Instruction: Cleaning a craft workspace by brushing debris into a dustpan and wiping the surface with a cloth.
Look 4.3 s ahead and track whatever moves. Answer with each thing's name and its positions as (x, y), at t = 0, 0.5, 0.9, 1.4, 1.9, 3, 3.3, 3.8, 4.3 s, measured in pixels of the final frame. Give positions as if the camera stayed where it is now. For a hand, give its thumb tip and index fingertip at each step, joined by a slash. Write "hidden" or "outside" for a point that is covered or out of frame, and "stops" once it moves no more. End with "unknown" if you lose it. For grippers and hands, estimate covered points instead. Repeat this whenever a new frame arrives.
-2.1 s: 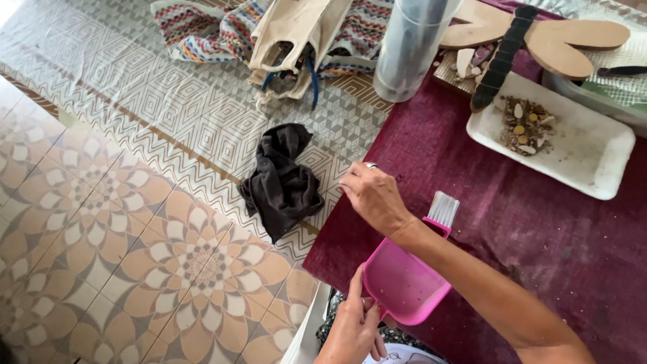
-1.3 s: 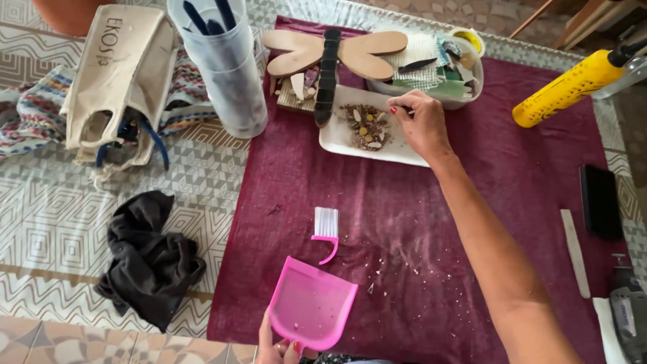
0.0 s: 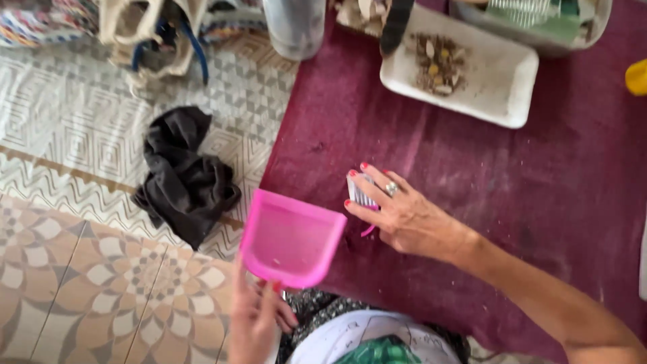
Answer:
pink dustpan: (291, 241) (264, 233) (294, 176) (279, 172) (282, 171) (286, 170) (329, 184) hidden hidden
small pink brush with white bristles: (364, 200) (360, 206) (363, 196) (362, 264) (476, 229) (570, 249) outside stops
left hand: (276, 285)/(243, 248) (247, 282)/(227, 242) (294, 221)/(256, 195) (286, 212)/(244, 195) (288, 213)/(248, 193) (292, 212)/(249, 193) (331, 225)/(294, 196) unknown
right hand: (382, 223)/(348, 204) (357, 220)/(349, 198) (359, 204)/(366, 190) (344, 274)/(354, 280) (441, 222)/(446, 242) (516, 257)/(520, 242) (503, 214)/(500, 225) (521, 129)/(527, 140) (572, 23)/outside

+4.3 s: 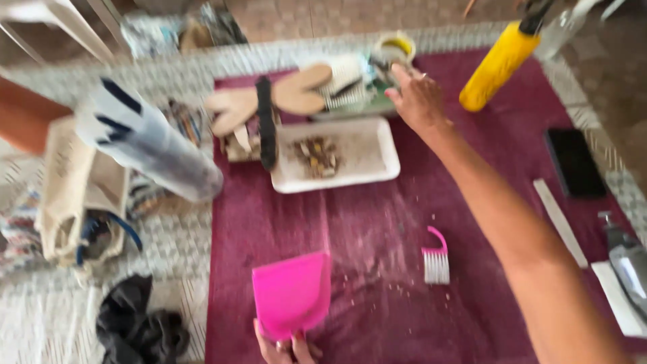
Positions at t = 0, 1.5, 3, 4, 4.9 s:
pink dustpan: hidden (340, 336) (366, 337) (380, 339) (343, 348)
small pink brush with white bristles: (436, 259) (321, 288) (359, 271) (413, 268) (374, 256)
right hand: (390, 97)/(393, 75) (343, 279)/(352, 281) (378, 278)/(373, 278) (424, 278)/(429, 282) (388, 257)/(387, 257)

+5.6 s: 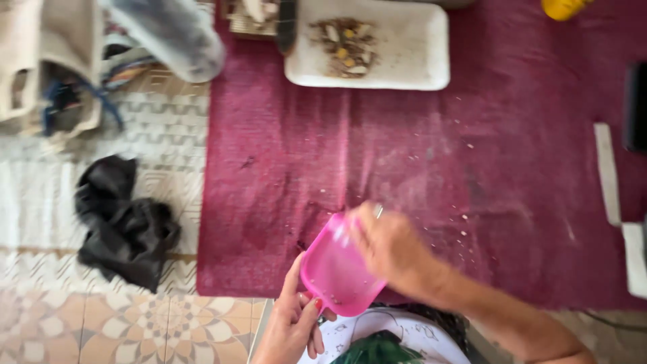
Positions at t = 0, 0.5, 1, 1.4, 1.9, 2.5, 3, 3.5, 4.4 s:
pink dustpan: (338, 268) (315, 266) (324, 260) (424, 192) (426, 189) (416, 109) outside (426, 111) (415, 263)
small pink brush with white bristles: (346, 229) (317, 230) (347, 216) (536, 86) (527, 116) (507, 127) (504, 126) (523, 153) (486, 252)
left hand: (315, 301)/(300, 253) (295, 303)/(273, 258) (299, 296)/(280, 249) (394, 219)/(385, 171) (398, 211)/(388, 166) (388, 142)/(376, 87) (384, 35)/outside (377, 147)/(395, 119) (378, 272)/(389, 226)
right hand: (351, 222)/(357, 219) (317, 222)/(331, 224) (365, 212)/(356, 216) (545, 84)/(549, 94) (530, 114)/(533, 128) (517, 134)/(531, 128) (510, 127)/(520, 126) (532, 150)/(545, 156) (489, 255)/(492, 240)

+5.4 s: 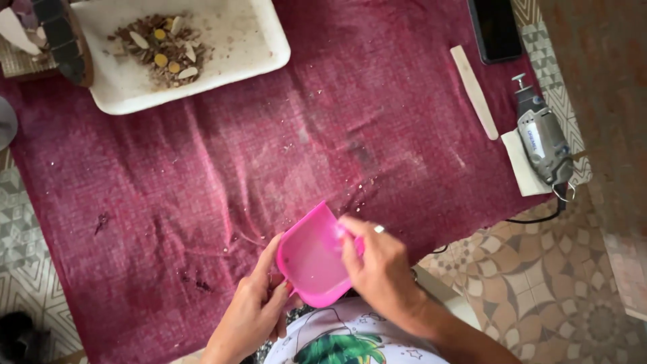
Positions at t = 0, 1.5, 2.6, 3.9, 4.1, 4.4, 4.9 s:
small pink brush with white bristles: (345, 236) (390, 163) (409, 187) (408, 153) stops
left hand: (288, 283)/(285, 231) (279, 288)/(280, 237) (276, 292)/(279, 240) (281, 295)/(280, 241) stops
right hand: (352, 233)/(347, 219) (390, 168)/(387, 167) (411, 187)/(414, 175) (411, 150)/(437, 120) (369, 180)/(373, 171) (356, 190)/(356, 191) (351, 226)/(350, 231)

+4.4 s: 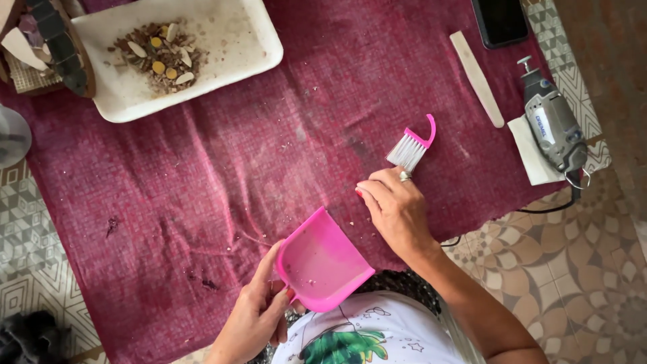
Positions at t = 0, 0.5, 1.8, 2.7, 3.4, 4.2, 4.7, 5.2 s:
pink dustpan: (320, 262) (323, 262) (322, 261) (321, 262) (325, 263) (256, 296) stops
small pink brush with white bristles: (412, 146) (412, 146) (412, 146) (412, 146) (412, 146) (324, 170) (286, 212) (305, 221)
left hand: (290, 292)/(284, 240) (291, 292)/(284, 241) (290, 289)/(286, 239) (285, 292)/(285, 239) (292, 294)/(287, 242) (225, 337)/(211, 281) (223, 343)/(214, 284) (220, 339)/(214, 281)
right hand: (360, 187)/(360, 188) (356, 223)/(355, 229) (379, 235)/(380, 231) (398, 225)/(401, 212) (369, 223)/(352, 212) (332, 169)/(333, 165) (286, 220)/(290, 216) (306, 229)/(313, 230)

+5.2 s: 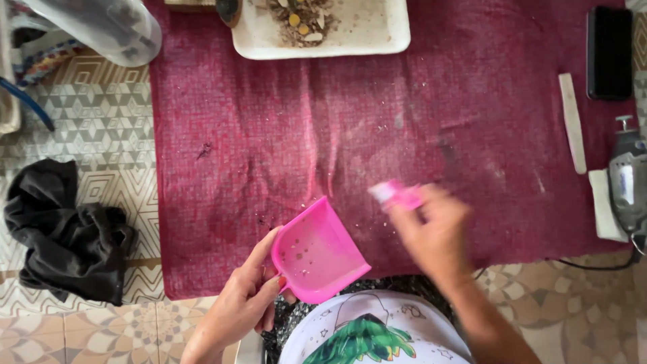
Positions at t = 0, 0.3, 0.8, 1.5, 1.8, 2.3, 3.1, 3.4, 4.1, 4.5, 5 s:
pink dustpan: (316, 252) (330, 252) (329, 256) (322, 258) (320, 228) outside (297, 128) (268, 281) (272, 277) (262, 252) (279, 198)
small pink brush with white bristles: (394, 194) (394, 211) (411, 212) (354, 246) (429, 167) (430, 164) (427, 156) (363, 136) (362, 120) (291, 217) (279, 205)
left hand: (278, 281)/(282, 227) (290, 278)/(298, 225) (290, 281)/(296, 230) (289, 283)/(293, 232) (280, 251)/(278, 197) outside (244, 179)/(226, 95) (243, 329)/(218, 275) (246, 319)/(225, 270) (243, 300)/(210, 254) (275, 243)/(228, 200)
right hand: (390, 202)/(397, 206) (400, 220)/(402, 231) (407, 213)/(405, 215) (362, 252)/(356, 246) (427, 175)/(429, 172) (432, 166)/(432, 164) (431, 162)/(429, 153) (364, 135)/(365, 129) (352, 129)/(355, 137) (295, 225)/(293, 199) (281, 199)/(294, 165)

